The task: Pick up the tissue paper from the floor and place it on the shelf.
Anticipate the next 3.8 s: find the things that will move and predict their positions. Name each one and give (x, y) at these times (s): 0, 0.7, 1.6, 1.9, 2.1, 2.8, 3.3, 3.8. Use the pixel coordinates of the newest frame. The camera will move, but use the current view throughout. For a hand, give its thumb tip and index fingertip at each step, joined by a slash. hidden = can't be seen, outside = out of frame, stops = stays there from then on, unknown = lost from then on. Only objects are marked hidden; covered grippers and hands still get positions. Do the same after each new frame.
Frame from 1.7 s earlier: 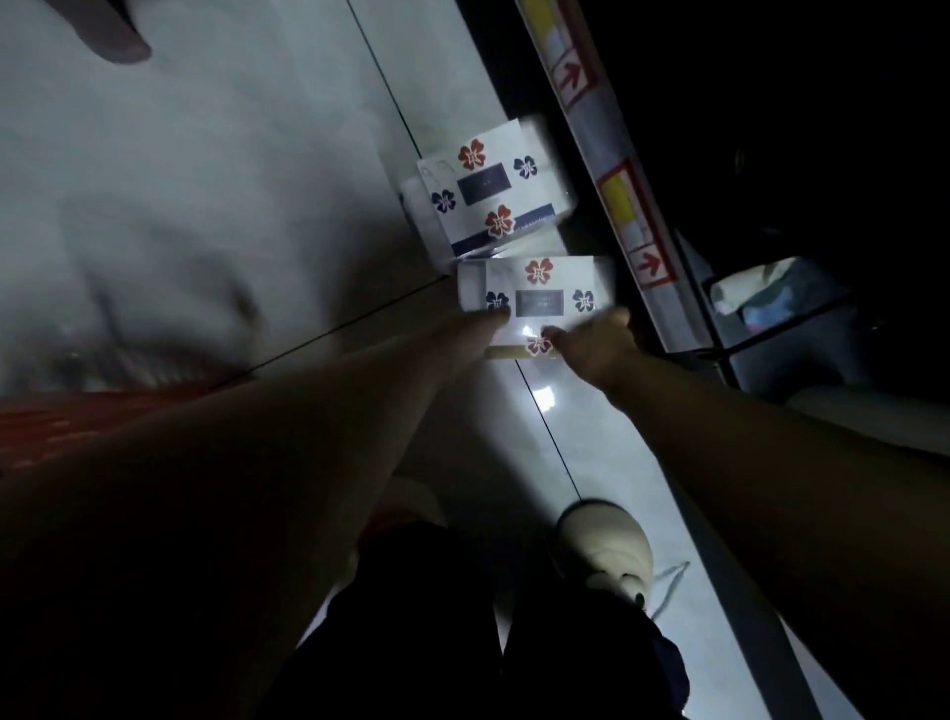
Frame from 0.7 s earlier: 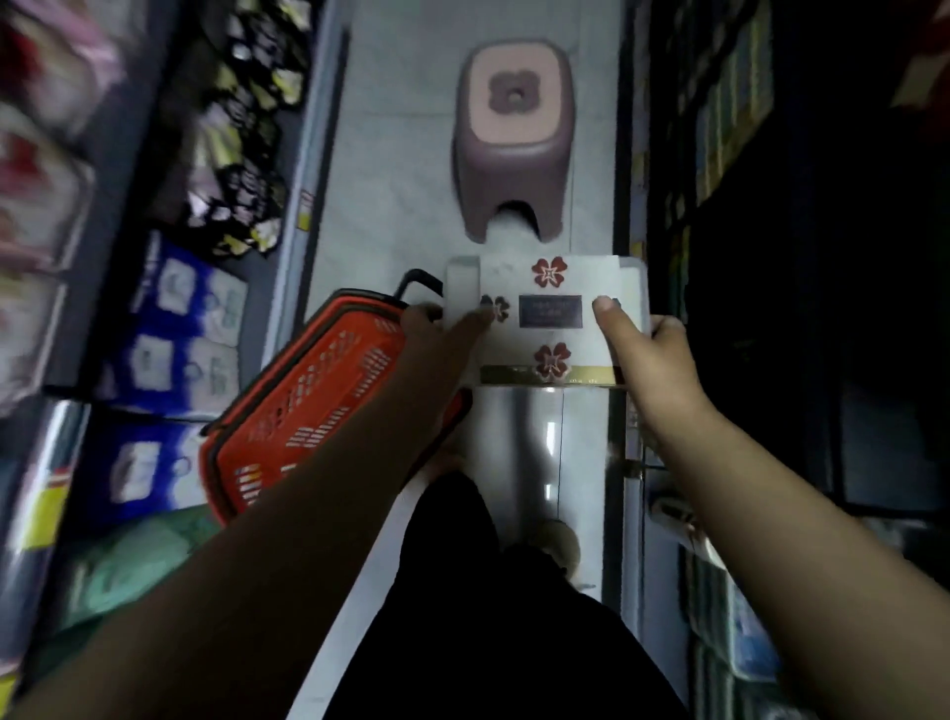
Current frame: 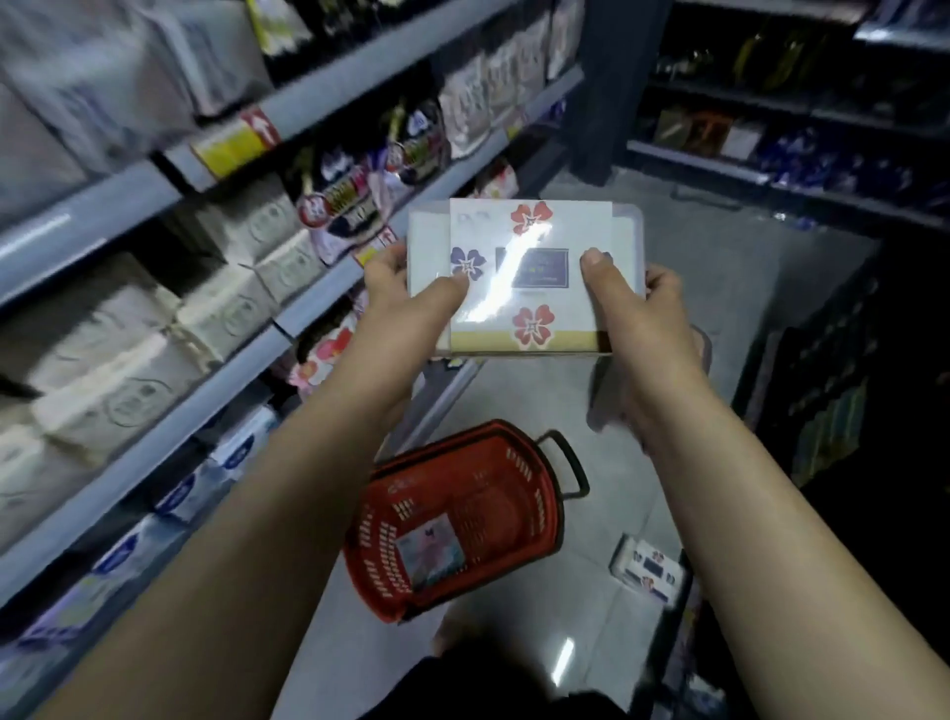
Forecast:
white flower-print tissue box with gold stripe: (527, 278) outside hidden hidden hidden outside hidden hidden
left hand: (464, 272)/(413, 240) outside unknown
right hand: (602, 253)/(625, 265) outside unknown

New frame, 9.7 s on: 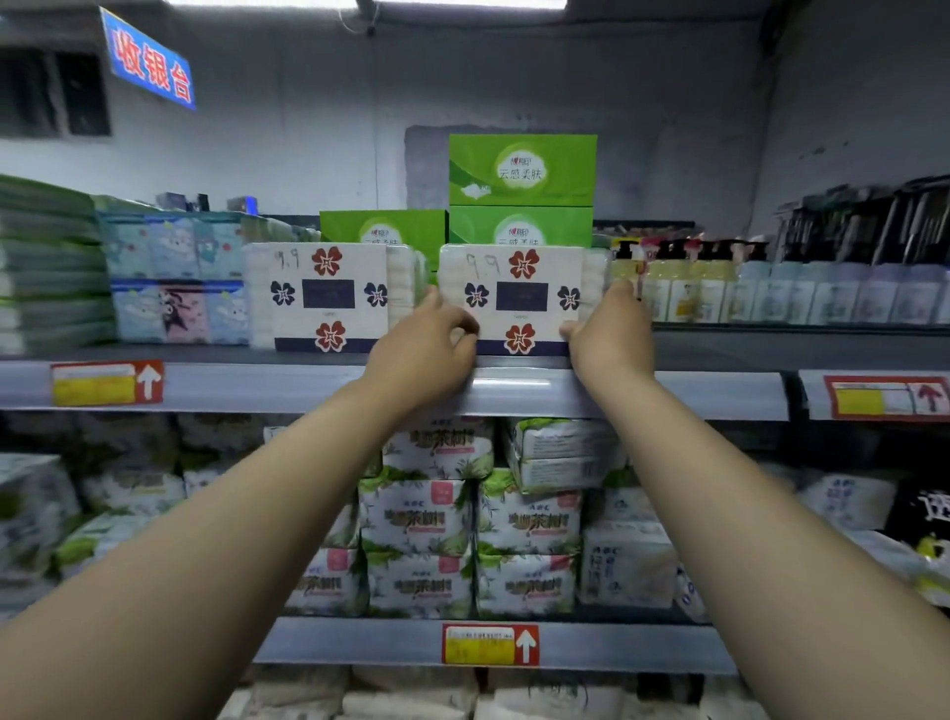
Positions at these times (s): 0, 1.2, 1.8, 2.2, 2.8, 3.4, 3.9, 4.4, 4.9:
left hand: (474, 329)/(481, 332) outside unknown
right hand: (577, 322)/(606, 299) outside unknown

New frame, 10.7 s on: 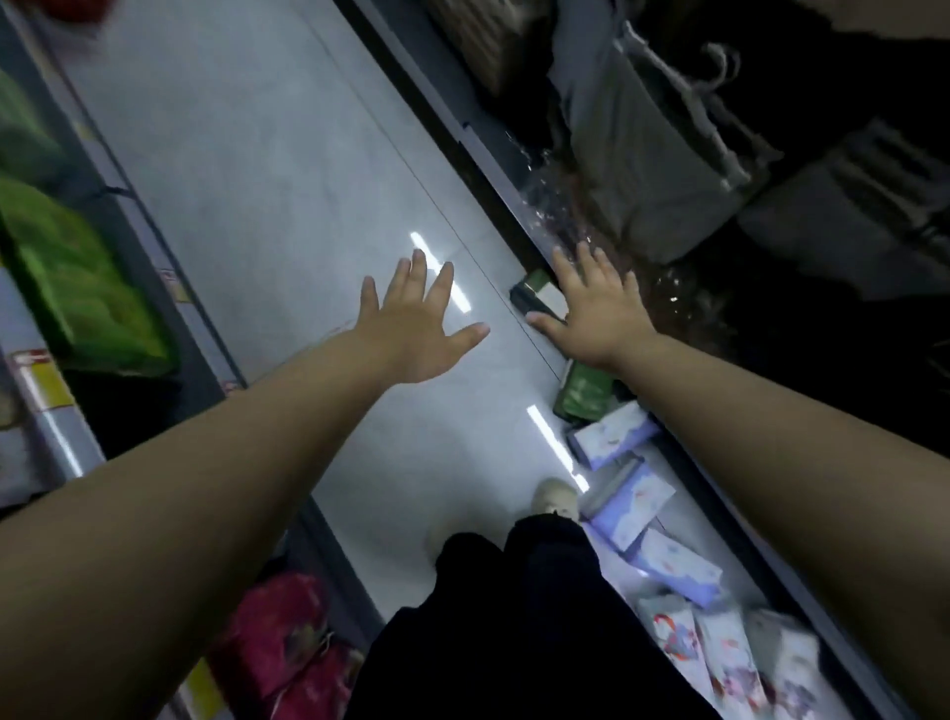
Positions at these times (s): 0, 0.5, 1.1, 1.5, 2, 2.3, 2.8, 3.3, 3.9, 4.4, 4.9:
purple cartoon tissue pack: (615, 434) (615, 434) (606, 434) (567, 426) (556, 424) (534, 396) (226, 251) hidden hidden hidden hidden
left hand: (485, 318)/(448, 255) (606, 408)/(579, 374) (579, 470)/(579, 447) (538, 419)/(531, 416) (534, 409)/(510, 416) (488, 383)/(457, 383) (54, 253)/outside unknown
right hand: (526, 309)/(560, 242) (616, 415)/(641, 388) (585, 457)/(625, 428) (583, 442)/(605, 407) (586, 413)/(597, 424) (575, 374)/(588, 383) (395, 101)/(453, 124) unknown

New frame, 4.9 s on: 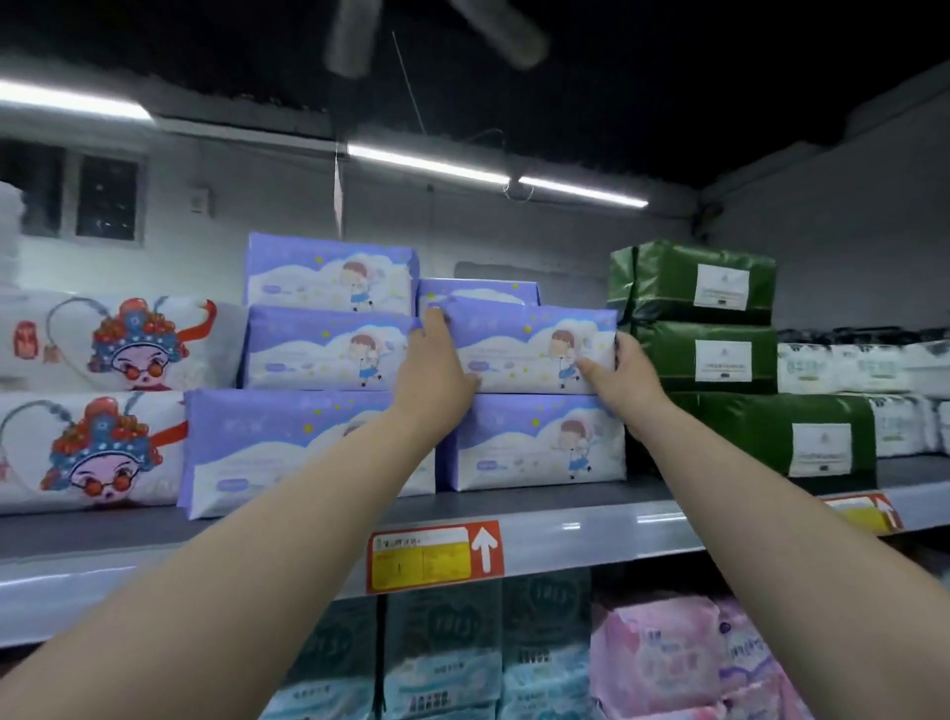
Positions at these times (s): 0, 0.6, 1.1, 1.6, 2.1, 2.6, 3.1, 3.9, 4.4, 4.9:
left hand: (478, 367)/(449, 321) (522, 410)/(490, 340) outside/(800, 589) unknown
right hand: (578, 361)/(595, 341) (567, 396)/(604, 352) outside unknown

